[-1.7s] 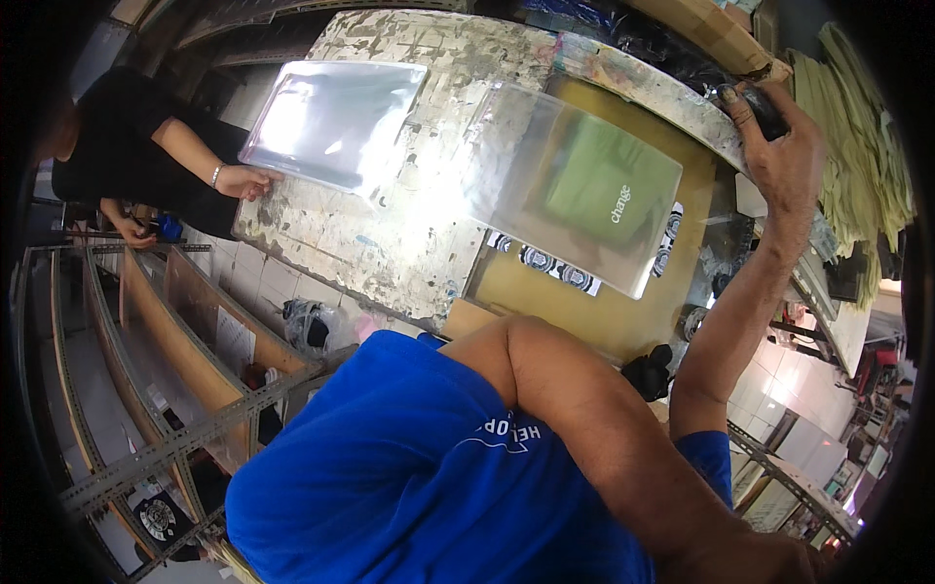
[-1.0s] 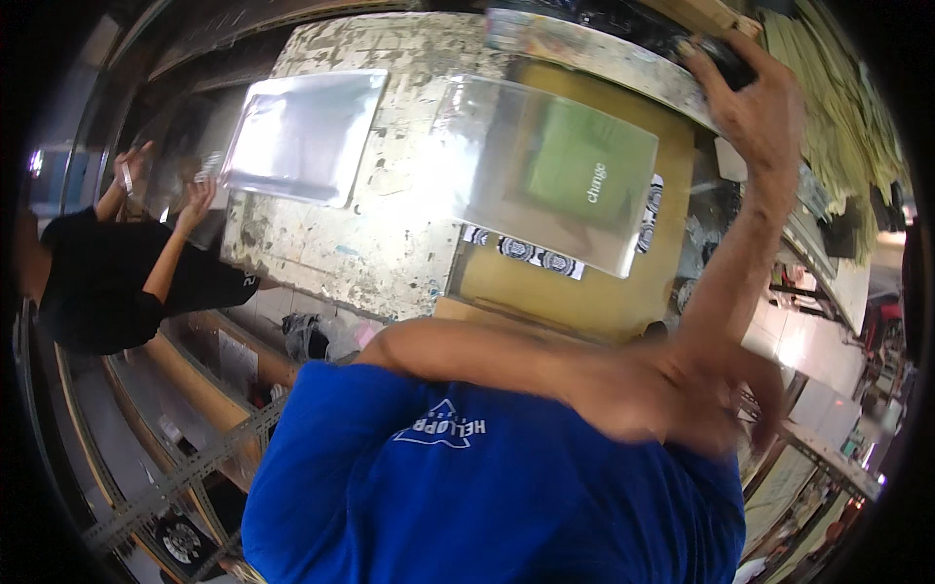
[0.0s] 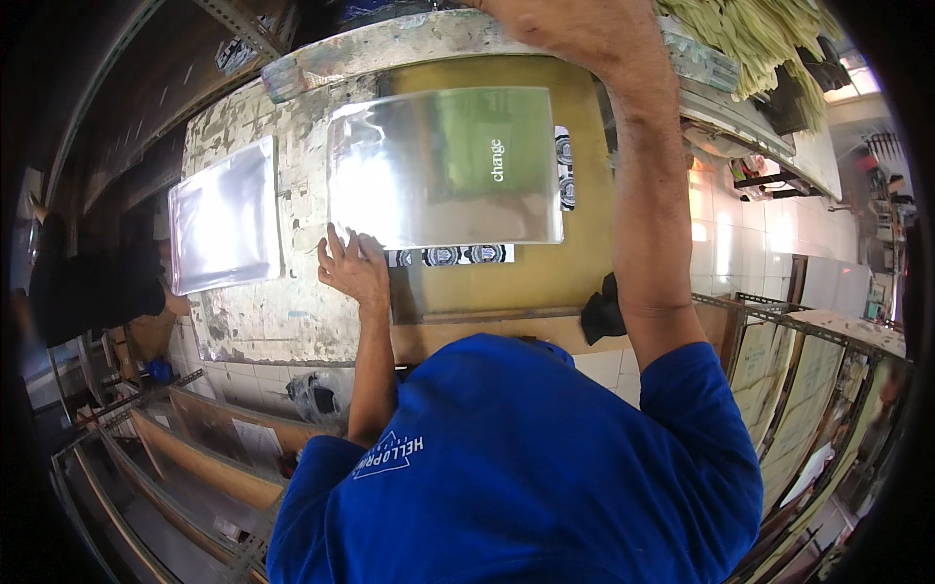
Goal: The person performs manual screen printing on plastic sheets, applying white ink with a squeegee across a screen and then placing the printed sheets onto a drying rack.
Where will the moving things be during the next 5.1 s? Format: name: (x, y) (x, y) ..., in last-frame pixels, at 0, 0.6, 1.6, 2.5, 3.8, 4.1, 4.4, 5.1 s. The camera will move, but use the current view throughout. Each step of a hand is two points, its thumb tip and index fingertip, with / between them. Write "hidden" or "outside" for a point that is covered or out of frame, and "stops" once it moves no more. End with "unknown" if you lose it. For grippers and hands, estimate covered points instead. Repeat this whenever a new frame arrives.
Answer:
screen printing frame with green mesh: (475, 35) (479, 36) (459, 64) (496, 137) (488, 135) (482, 129) (466, 104) (444, 45)
small black squeegee: hidden hidden (518, 6) (506, 204) (512, 206) (522, 213) (530, 130) outside
clear plastic sheet: (441, 168) (373, 163) (256, 251) stops
clear plastic sheet: hidden hidden (371, 175) (371, 175) (371, 175) (371, 175) (371, 175) (434, 171)
left hand: (361, 237)/(352, 234) (244, 227)/(243, 216) (238, 235)/(223, 233) (450, 263)/(402, 234) (451, 261)/(400, 234) (444, 245)/(386, 221) (409, 201)/(335, 173) (391, 252)/(367, 237)
right hand: outside outside (477, 13)/outside (508, 223)/(493, 179) (507, 214)/(501, 186) (505, 219)/(517, 191) (503, 140)/(529, 102) (492, 13)/outside

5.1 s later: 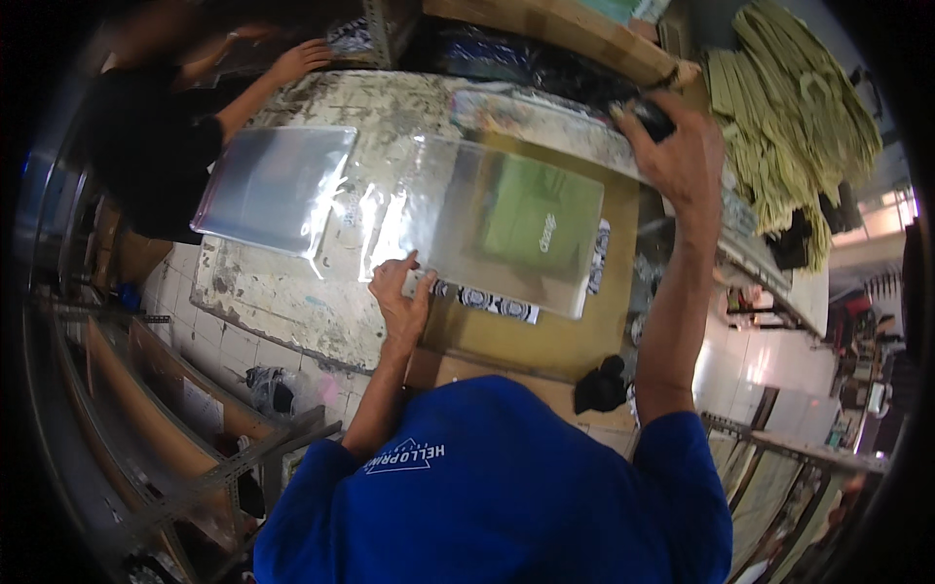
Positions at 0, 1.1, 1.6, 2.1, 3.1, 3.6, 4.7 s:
small black squeegee: (647, 118) (648, 119) (648, 119) (649, 119) (649, 120) (654, 121) (670, 121)
clear plastic sheet: (489, 222) (489, 224) (494, 225) (492, 224) (348, 221) (330, 225) (303, 273)
left hand: (432, 277)/(416, 256) (417, 265)/(390, 247) (409, 261)/(396, 251) (374, 209)/(370, 197) (246, 270)/(249, 270) (245, 275)/(248, 272) (222, 291)/(210, 315)
right hand: (617, 119)/(644, 103) (616, 113)/(642, 101) (619, 116)/(644, 102) (619, 117)/(646, 104) (620, 119)/(645, 103) (626, 118)/(648, 105) (648, 113)/(662, 107)

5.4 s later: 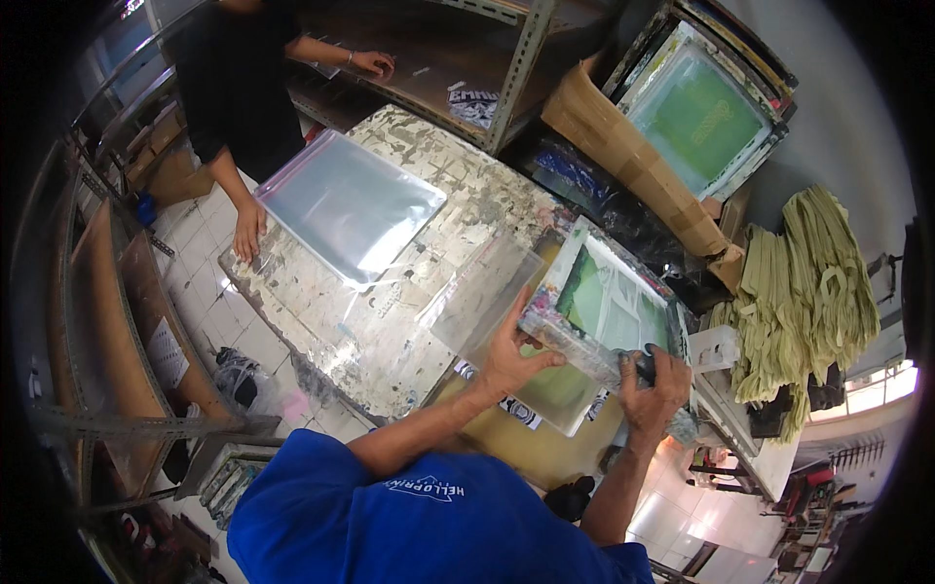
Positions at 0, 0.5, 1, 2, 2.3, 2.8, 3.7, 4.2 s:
screen printing frame with green mesh: (609, 314) (584, 338) (584, 340) (579, 338) (578, 330) (609, 310) (635, 284) (636, 281)
small black squeegee: (643, 366) (593, 380) (588, 375) (608, 315) (582, 357) (634, 367) (690, 307) (690, 307)
clear plastic sheet: (504, 324) (504, 324) (504, 324) (504, 324) (504, 324) (504, 324) (536, 331) (443, 270)
left hand: (558, 358)/(526, 289) (495, 396)/(481, 349) (493, 400)/(474, 354) (492, 401)/(473, 356) (497, 401)/(476, 354) (529, 349)/(508, 303) (480, 302)/(476, 296) (348, 239)/(350, 236)
right hand: (625, 358)/(651, 348) (597, 378)/(608, 363) (592, 373)/(598, 358) (609, 321)/(617, 299) (584, 366)/(586, 344) (618, 361)/(645, 348) (674, 301)/(693, 291) (672, 302)/(691, 292)

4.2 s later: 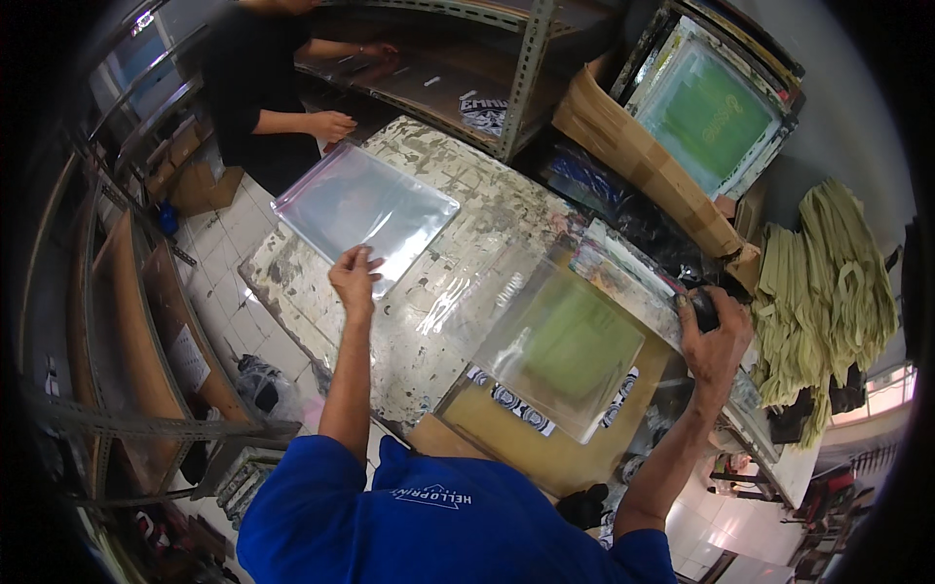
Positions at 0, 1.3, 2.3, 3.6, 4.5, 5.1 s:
screen printing frame with green mesh: (646, 283) (633, 320) (643, 306) (643, 310) (596, 342) (596, 342)
small black squeegee: (701, 308) (672, 333) (695, 309) (695, 314) (629, 279) (577, 387)
clear plastic sheet: (456, 277) (347, 205) hidden hidden hidden hidden
clear plastic sheet: (552, 347) (544, 348) (542, 341) (541, 342) (502, 302) (502, 302)
left hand: (364, 248)/(366, 245) (537, 351)/(516, 303) (526, 387)/(529, 345) (526, 387)/(528, 347) (506, 411)/(488, 358) (506, 407)/(489, 356)
right hand: (683, 304)/(703, 293) (649, 329)/(677, 322) (676, 301)/(698, 298) (676, 303)/(694, 301) (629, 286)/(635, 269) (580, 396)/(574, 379)

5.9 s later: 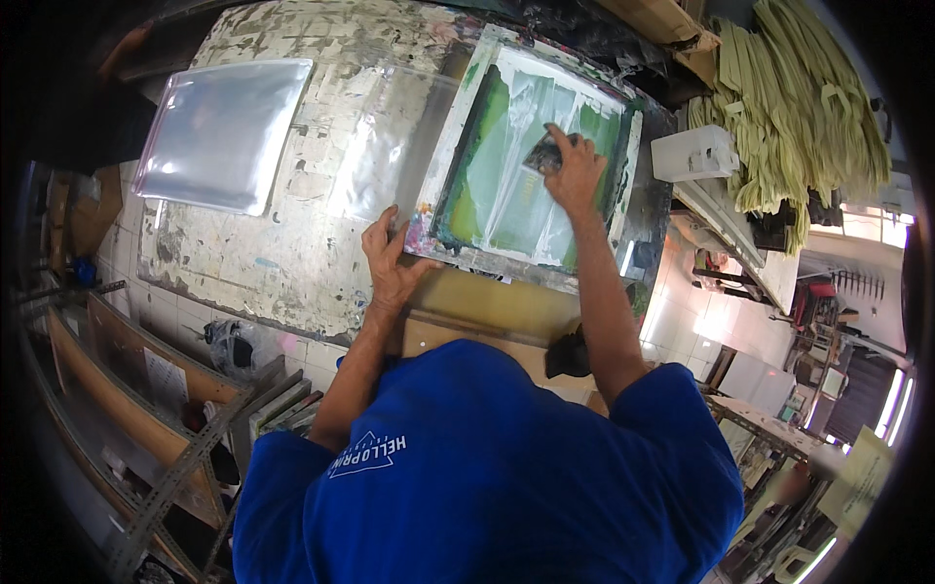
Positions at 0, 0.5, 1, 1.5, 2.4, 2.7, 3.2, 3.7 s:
screen printing frame with green mesh: (530, 158) (531, 158) (577, 115) (608, 70) (628, 101) (765, 208) stops
small black squeegee: (546, 155) (548, 160) (643, 127) (689, 69) hidden hidden hidden hidden
clear plastic sheet: (394, 146) (394, 146) (394, 146) (477, 175) (280, 157) (375, 233) stops
left hand: (442, 265)/(411, 223) (440, 261)/(410, 221) (401, 168)/(367, 142) (396, 186)/(389, 184) (176, 212)/(168, 219) (257, 173)/(249, 164) (430, 226)/(431, 213) (433, 235)/(434, 213)
right hand: (547, 170)/(549, 125) (545, 181)/(541, 156) (612, 133)/(644, 103) (660, 61)/(681, 53) (670, 62)/(685, 34) (659, 56)/(681, 42) (667, 51)/(687, 44) (667, 52)/(682, 58)

